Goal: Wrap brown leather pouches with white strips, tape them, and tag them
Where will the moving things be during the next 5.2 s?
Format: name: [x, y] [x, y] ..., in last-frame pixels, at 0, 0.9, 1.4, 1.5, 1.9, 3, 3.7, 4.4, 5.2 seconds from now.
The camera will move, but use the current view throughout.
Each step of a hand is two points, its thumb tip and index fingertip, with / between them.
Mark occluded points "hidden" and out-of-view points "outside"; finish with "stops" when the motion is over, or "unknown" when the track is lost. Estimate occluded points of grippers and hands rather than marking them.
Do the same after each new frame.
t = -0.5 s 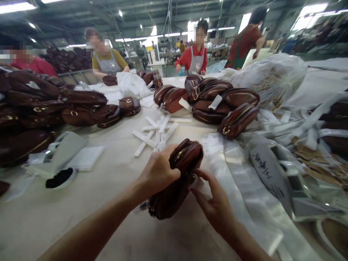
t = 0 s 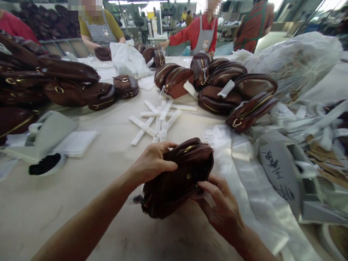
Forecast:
brown leather pouch: [177, 178] [192, 184] [199, 185] [200, 185] [199, 185] [186, 185] [183, 183] [182, 184] [186, 184]
left hand: [179, 167]/[183, 149] [177, 172]/[185, 165] [175, 171]/[183, 169] [176, 171]/[182, 169] [175, 172]/[183, 170] [185, 178]/[182, 180] [193, 185]/[190, 187] [187, 180]/[181, 181] [177, 173]/[171, 175]
right hand: [201, 193]/[197, 184] [206, 184]/[204, 193] [193, 188]/[197, 192] [192, 185]/[197, 190] [191, 186]/[193, 190] [201, 193]/[195, 197] [199, 193]/[195, 197] [203, 190]/[198, 196] [205, 185]/[199, 184]

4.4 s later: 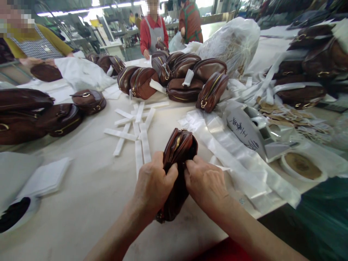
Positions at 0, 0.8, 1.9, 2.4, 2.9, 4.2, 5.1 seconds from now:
brown leather pouch: [177, 175] [171, 174] [157, 170] [158, 169] [157, 169] [151, 168] [152, 168]
left hand: [171, 163]/[167, 166] [161, 161]/[156, 165] [150, 156]/[147, 154] [153, 154]/[149, 152] [151, 155]/[146, 153] [143, 155]/[142, 152] [141, 154]/[139, 152]
right hand: [189, 167]/[187, 174] [189, 163]/[185, 164] [176, 159]/[170, 160] [172, 157]/[171, 159] [169, 157]/[173, 164] [164, 151]/[167, 156] [164, 155]/[158, 160]

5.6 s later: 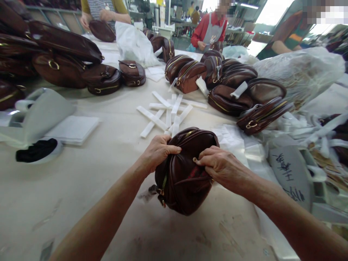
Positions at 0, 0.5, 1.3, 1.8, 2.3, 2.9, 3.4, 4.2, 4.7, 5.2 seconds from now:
brown leather pouch: [186, 170] [189, 172] [182, 169] [188, 172] [213, 188] [214, 188] [215, 189] [219, 190] [235, 189] [228, 189]
left hand: [183, 152]/[179, 148] [186, 152]/[181, 149] [179, 148]/[175, 145] [184, 151]/[181, 152] [219, 172]/[213, 168] [227, 177]/[220, 175] [229, 180]/[223, 179] [227, 181]/[219, 178] [225, 187]/[240, 177] [212, 179]/[212, 157]
right hand: [203, 162]/[197, 172] [208, 161]/[201, 164] [203, 150]/[195, 152] [222, 165]/[215, 150] [236, 197]/[238, 177] [227, 190]/[229, 179] [224, 187]/[223, 177] [246, 190]/[237, 186] [231, 203]/[220, 205] [232, 210]/[239, 241]

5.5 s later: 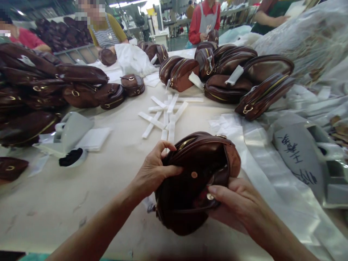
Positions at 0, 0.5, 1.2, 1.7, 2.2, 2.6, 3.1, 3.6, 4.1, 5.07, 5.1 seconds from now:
brown leather pouch: [195, 182] [189, 209] [187, 208] [180, 204] [176, 200] [175, 198] [193, 206] [206, 210] [216, 205] [194, 188] [194, 183]
left hand: [184, 169]/[174, 152] [186, 190]/[176, 172] [183, 190]/[176, 165] [173, 188]/[179, 173] [170, 187]/[176, 174] [169, 188]/[175, 175] [182, 198]/[185, 182] [200, 209]/[198, 191] [211, 219]/[210, 199] [190, 162]/[194, 157] [191, 160]/[193, 156]
right hand: [206, 188]/[203, 206] [214, 206]/[213, 217] [207, 200]/[212, 220] [199, 189]/[210, 203] [192, 183]/[204, 197] [188, 183]/[200, 197] [234, 231]/[218, 201] [226, 220]/[215, 203] [232, 222]/[227, 224] [218, 194]/[217, 184] [216, 190]/[216, 183]

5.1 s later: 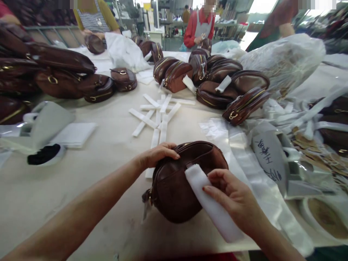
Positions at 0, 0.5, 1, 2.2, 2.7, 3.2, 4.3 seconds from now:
brown leather pouch: [185, 181] [194, 183] [196, 182] [195, 168] [196, 167] hidden [194, 170]
narrow white strip: [163, 133] [163, 133] [163, 133] [163, 133] [163, 133] [162, 131] [193, 160]
left hand: [183, 160]/[185, 156] [203, 178]/[206, 143] [191, 191]/[204, 177] [186, 170]/[191, 171] [194, 173]/[195, 175] unknown
right hand: [205, 187]/[205, 181] [210, 199]/[214, 199] [220, 186]/[212, 176] [211, 175]/[207, 173] [185, 128]/[179, 127] [171, 130]/[173, 132] [220, 159]/[209, 156]

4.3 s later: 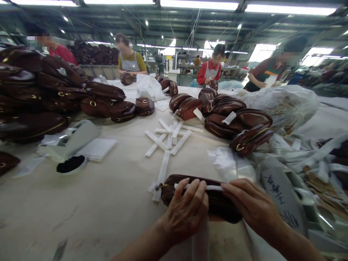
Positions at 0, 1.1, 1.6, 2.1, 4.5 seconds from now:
brown leather pouch: [204, 197] [202, 195] [207, 195] [208, 191] [196, 193]
narrow white strip: [202, 187] [200, 177] [206, 182] [205, 180] hidden
left hand: [201, 202]/[207, 194] [204, 187]/[211, 175] [211, 187]/[208, 178] [211, 187]/[207, 176] [201, 173]/[197, 175]
right hand: [228, 190]/[218, 185] [222, 195]/[217, 184] [264, 197]/[259, 185] outside unknown

